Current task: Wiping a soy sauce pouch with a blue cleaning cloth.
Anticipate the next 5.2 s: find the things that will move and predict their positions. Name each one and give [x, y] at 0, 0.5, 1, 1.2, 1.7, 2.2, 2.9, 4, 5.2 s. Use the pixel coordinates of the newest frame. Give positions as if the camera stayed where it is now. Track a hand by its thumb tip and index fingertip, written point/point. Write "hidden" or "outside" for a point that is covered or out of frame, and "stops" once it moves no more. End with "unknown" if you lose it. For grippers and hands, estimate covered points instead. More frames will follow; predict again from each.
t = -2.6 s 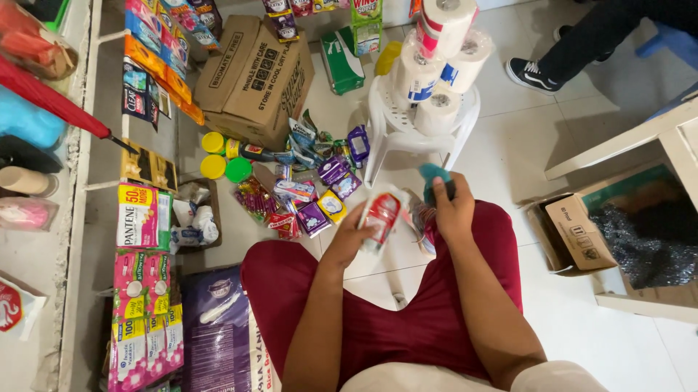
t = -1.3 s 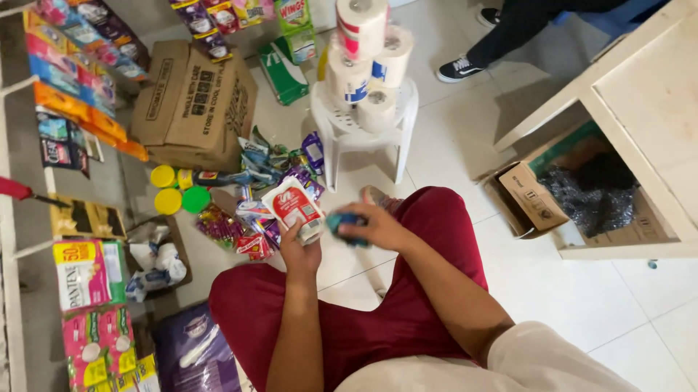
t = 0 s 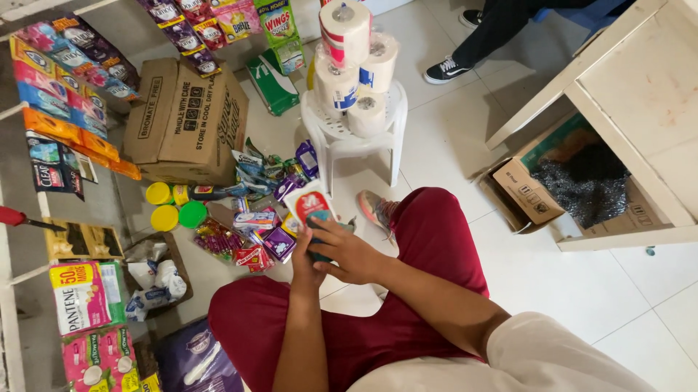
red and white soy sauce pouch: [312, 210] [327, 208] [337, 203] [320, 207] [324, 216] [330, 222] [324, 216] [323, 233] [322, 215]
blue cleaning cloth: [320, 234] [335, 220] [325, 230] [325, 229] [342, 221] [342, 212] [339, 202] [357, 261] [313, 238]
left hand: [304, 231]/[306, 215] [306, 228]/[319, 209] [305, 229]/[326, 217] [295, 228]/[317, 209] [298, 229]/[320, 207] [305, 229]/[326, 210] [302, 231]/[316, 209] [303, 226]/[311, 210] [288, 229]/[310, 219]
right hand: [314, 266]/[308, 247] [330, 231]/[323, 212] [323, 248]/[316, 226] [323, 247]/[315, 220] [337, 233]/[329, 201] [335, 224]/[337, 192] [329, 233]/[339, 198] [334, 242]/[330, 237] [318, 288]/[309, 247]

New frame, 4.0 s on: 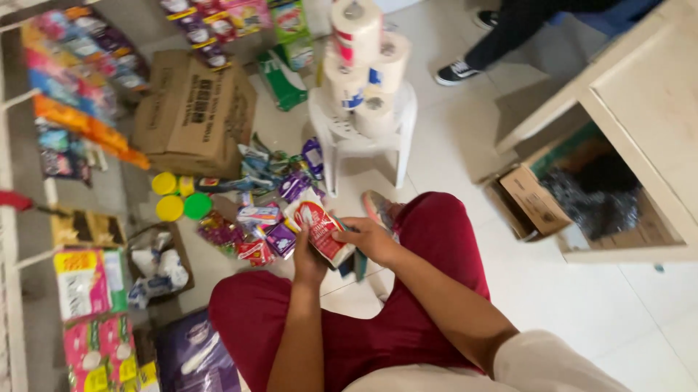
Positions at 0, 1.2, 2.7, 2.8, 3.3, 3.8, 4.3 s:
red and white soy sauce pouch: [321, 230] [321, 211] hidden hidden [328, 221] [292, 218] hidden
blue cleaning cloth: [353, 259] [310, 234] [347, 257] [347, 257] [352, 231] [312, 241] [320, 231]
left hand: [302, 221]/[311, 206] [287, 223]/[309, 215] [315, 229]/[332, 226] [316, 229]/[332, 227] [317, 227]/[333, 219] [280, 225]/[299, 222] [294, 228]/[314, 217]
right hand: [331, 238]/[327, 234] [313, 283]/[306, 242] [341, 230]/[348, 226] [344, 226]/[350, 227] [363, 206]/[365, 204] [317, 261]/[321, 247] [324, 256]/[333, 239]

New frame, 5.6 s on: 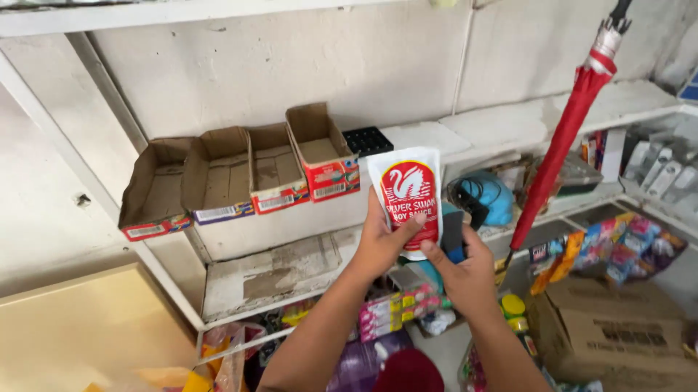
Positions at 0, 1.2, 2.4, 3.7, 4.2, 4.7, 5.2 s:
red and white soy sauce pouch: [409, 200] outside outside hidden hidden hidden hidden
blue cleaning cloth: [449, 240] outside outside [566, 16] [556, 214] [541, 225] [472, 252]
left hand: [431, 221]/[404, 186] outside outside unknown
right hand: [420, 243]/[433, 238] outside outside [596, 23]/outside [560, 171]/[578, 204] [530, 204]/[532, 203] [456, 238]/[450, 235]

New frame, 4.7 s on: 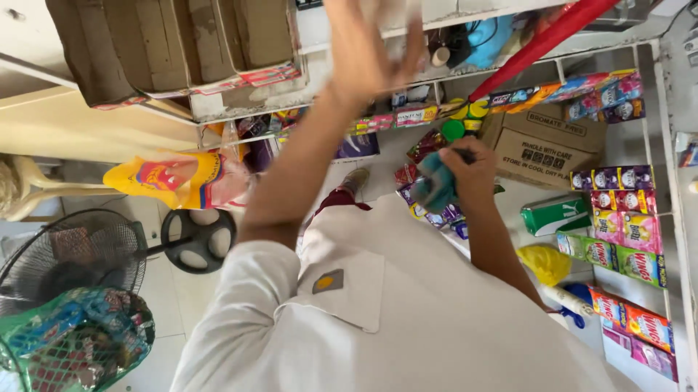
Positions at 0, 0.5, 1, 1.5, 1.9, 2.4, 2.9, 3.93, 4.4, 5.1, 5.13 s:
red and white soy sauce pouch: [366, 56] [366, 56] [366, 56] [405, 138] [525, 251] [537, 367] [471, 295] outside outside [478, 341] [484, 340]
blue cleaning cloth: [437, 181] [395, 156] [395, 162] [429, 161] [492, 280] outside [513, 307] outside outside [439, 317] [434, 319]
left hand: [414, 21]/outside [372, 112]/[372, 95] [368, 103]/[367, 76] [396, 133]/[400, 133] [513, 231]/[533, 207] [536, 318]/[515, 344] [495, 272]/[503, 277] [415, 385]/outside outside [481, 299]/[482, 311] [484, 302]/[482, 314]
right hand: [445, 155]/[448, 154] [388, 137]/[387, 130] [385, 147]/[385, 142] [420, 162]/[437, 135] [497, 253]/[497, 252] outside [499, 293]/[540, 301] outside outside [427, 312]/[454, 316] [424, 319]/[454, 326]

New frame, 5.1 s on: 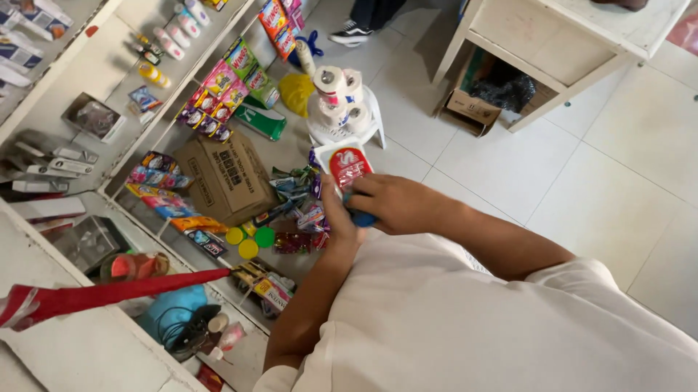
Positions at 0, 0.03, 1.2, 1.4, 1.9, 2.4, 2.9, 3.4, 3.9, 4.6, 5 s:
red and white soy sauce pouch: [349, 171] [343, 172] [376, 198] [366, 175] [371, 201] [369, 205] [373, 205] [374, 194] [419, 170] [542, 58] [642, 137]
blue cleaning cloth: [360, 210] [365, 211] [381, 169] [363, 212] [370, 184] [359, 193] [365, 188] [361, 194] [408, 197] [553, 87] outside
left hand: [326, 179]/[336, 162] [325, 178]/[338, 162] [340, 177]/[371, 161] [323, 181]/[358, 166] [334, 183]/[363, 164] [328, 186]/[350, 171] [327, 187]/[351, 170] [335, 191]/[357, 176] [383, 165]/[406, 158] [558, 67]/[524, 54] [627, 114]/[642, 126]
right hand: [365, 220]/[348, 203] [373, 216]/[355, 195] [395, 178]/[379, 150] [359, 239]/[347, 208] [366, 205]/[359, 169] [362, 207]/[347, 169] [371, 200]/[355, 163] [375, 203]/[359, 184] [413, 210]/[405, 192] [531, 88]/[541, 81] outside

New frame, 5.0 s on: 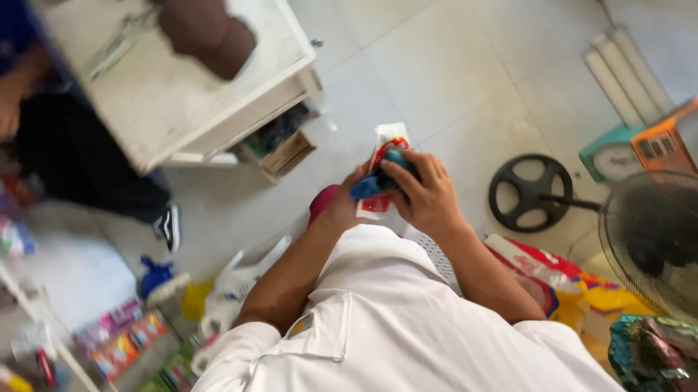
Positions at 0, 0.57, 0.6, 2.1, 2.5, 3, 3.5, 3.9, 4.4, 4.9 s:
red and white soy sauce pouch: [385, 166] outside outside outside outside outside outside outside outside outside
blue cleaning cloth: [381, 177] outside outside outside outside outside outside outside outside outside
left hand: [357, 170]/[375, 155] outside outside outside outside outside outside outside outside outside
right hand: [387, 187]/[381, 161] outside outside outside outside outside outside outside outside outside

